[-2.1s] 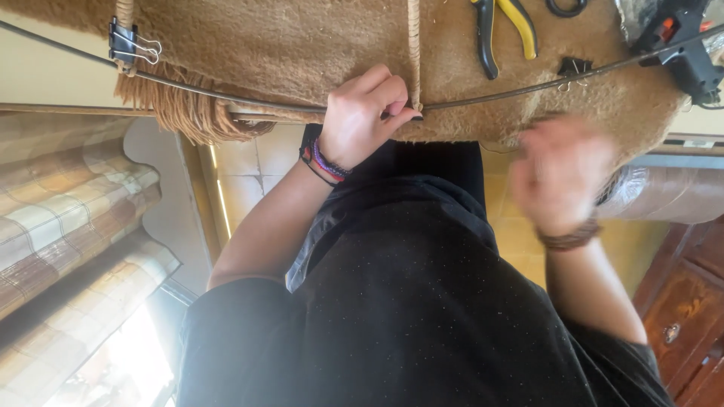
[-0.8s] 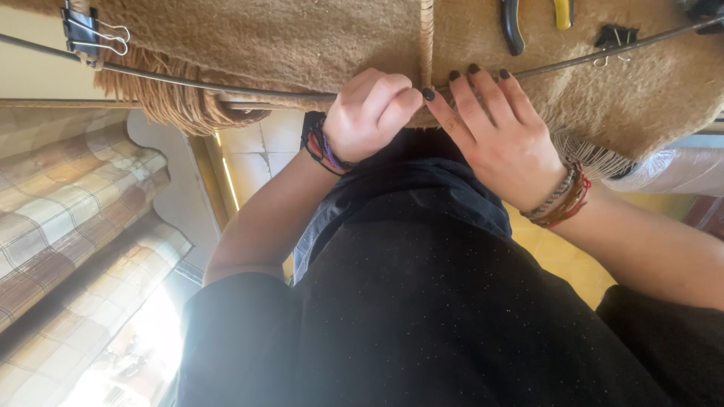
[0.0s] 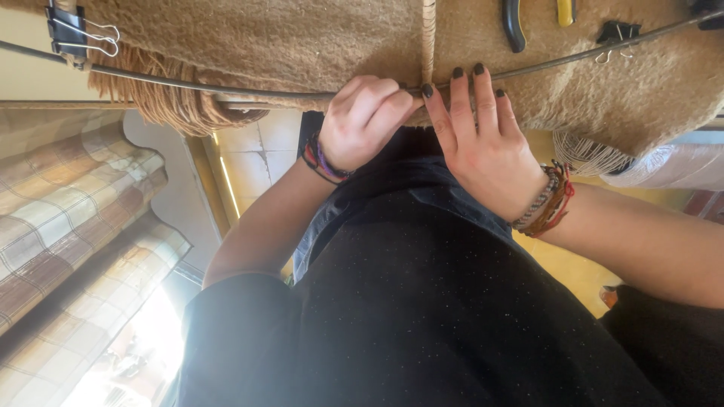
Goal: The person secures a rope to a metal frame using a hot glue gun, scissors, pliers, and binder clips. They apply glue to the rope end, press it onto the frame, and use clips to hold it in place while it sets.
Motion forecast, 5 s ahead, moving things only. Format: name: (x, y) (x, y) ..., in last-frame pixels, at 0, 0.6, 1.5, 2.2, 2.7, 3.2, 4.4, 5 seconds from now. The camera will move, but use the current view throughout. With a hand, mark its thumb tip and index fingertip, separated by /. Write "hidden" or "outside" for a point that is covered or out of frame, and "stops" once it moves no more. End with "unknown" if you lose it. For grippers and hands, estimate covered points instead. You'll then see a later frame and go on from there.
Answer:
left hand: (418, 96)/(405, 100) (407, 116)/(413, 89) (435, 60)/(429, 74) (349, 80)/(362, 88) (403, 127)/(406, 114) (409, 129)/(414, 113) (380, 100)/(421, 71) (377, 93)/(423, 70)

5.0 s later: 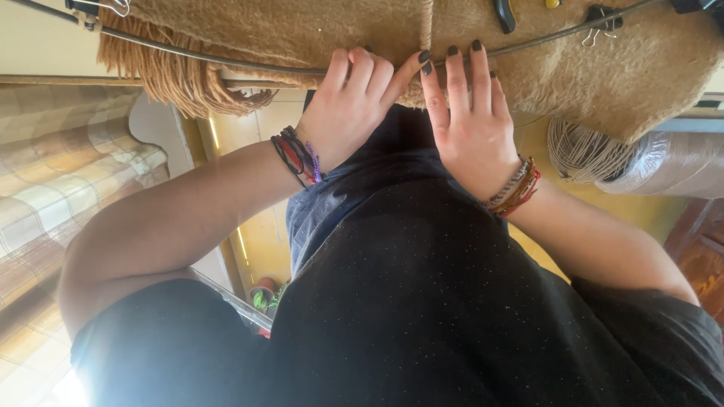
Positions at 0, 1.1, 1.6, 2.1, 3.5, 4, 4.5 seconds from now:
left hand: (377, 76)/(420, 51) (399, 86)/(408, 65) (395, 55)/(395, 67) (411, 146)/(406, 152) (234, 53)/(292, 100) outside outside

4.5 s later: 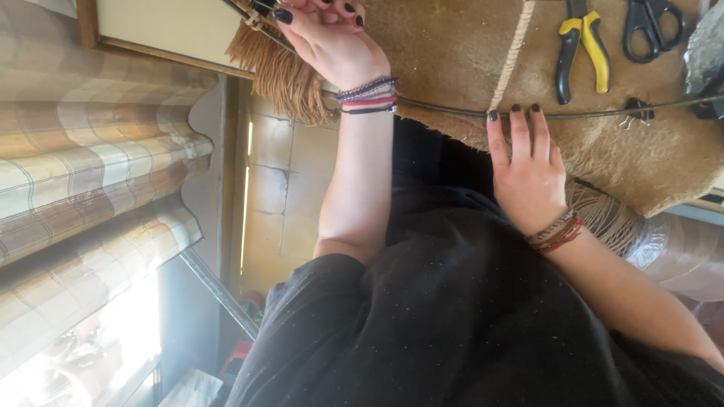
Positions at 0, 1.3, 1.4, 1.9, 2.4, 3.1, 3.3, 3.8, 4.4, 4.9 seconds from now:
black binder clip: (266, 6) (462, 89) (464, 92) hidden hidden hidden hidden hidden hidden hidden
left hand: (283, 11)/outside (457, 96)/(466, 76) (475, 90)/(491, 78) (646, 127)/(625, 136) outside (487, 120)/(512, 102) (474, 125)/(498, 103) (470, 120)/(506, 93) (466, 120)/(501, 95) (479, 114)/(493, 90)
right hand: (507, 147)/(494, 115) (507, 146)/(495, 113) (507, 145)/(496, 113) (484, 158)/(488, 139) (499, 156)/(494, 160) (511, 133)/(504, 101) (517, 127)/(508, 95) (518, 126)/(507, 98) (511, 152)/(512, 121) (514, 121)/(530, 128)

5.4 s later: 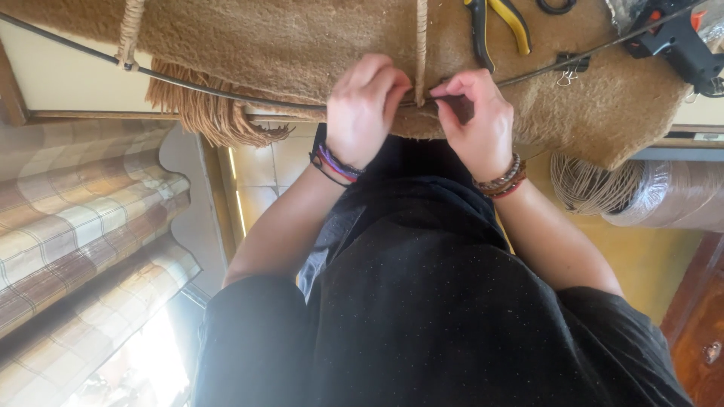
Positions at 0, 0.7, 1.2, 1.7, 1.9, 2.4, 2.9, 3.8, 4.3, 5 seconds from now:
round metal wire frame with rope-wrapped spokes: (421, 75) (421, 75) (421, 75) (421, 75) (421, 75) (416, 76) (419, 75) (415, 73) (417, 70) (409, 64)
black binder clip: (572, 66) (572, 66) (572, 66) (572, 66) (572, 66) (572, 69) (461, 97) (400, 85) (388, 84) outside
left hand: (404, 80)/(401, 86) (362, 93)/(368, 102) (396, 78)/(388, 77) (361, 64)/(377, 74) (358, 65)/(384, 50) (377, 98)/(380, 106) (382, 101)/(380, 101) (375, 94)/(370, 104) (378, 95)/(374, 102) (368, 96)/(360, 102)
right hand: (446, 101)/(449, 90) (442, 105)/(434, 103) (464, 80)/(479, 69) (493, 80)/(486, 80) (541, 90)/(534, 103) (574, 86)/(564, 89) (480, 98)/(475, 78) (443, 86)/(437, 74) (442, 84)/(435, 73) (561, 44)/(561, 28)

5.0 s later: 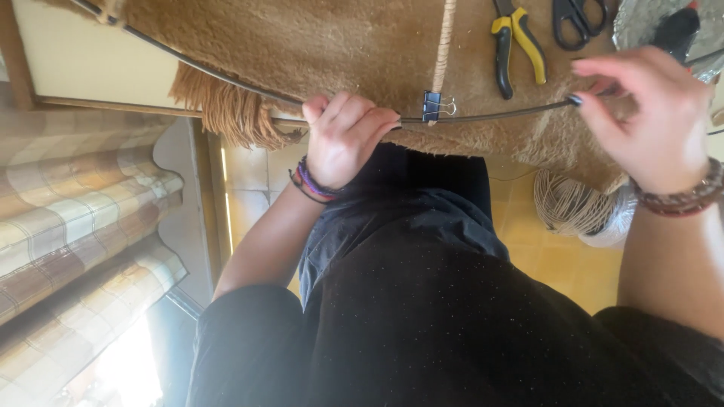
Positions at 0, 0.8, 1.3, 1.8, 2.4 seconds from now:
round metal wire frame with rope-wrapped spokes: (438, 86) (415, 48) (450, 48) (438, 49) (441, 40)
left hand: (399, 112)/(391, 117) (254, 68)/(243, 62) outside outside (405, 107)/(396, 118)
right hand: (580, 81)/(581, 66) (397, 119)/(399, 117) (301, 81)/(288, 76) (296, 78)/(268, 56) (418, 102)/(414, 96)

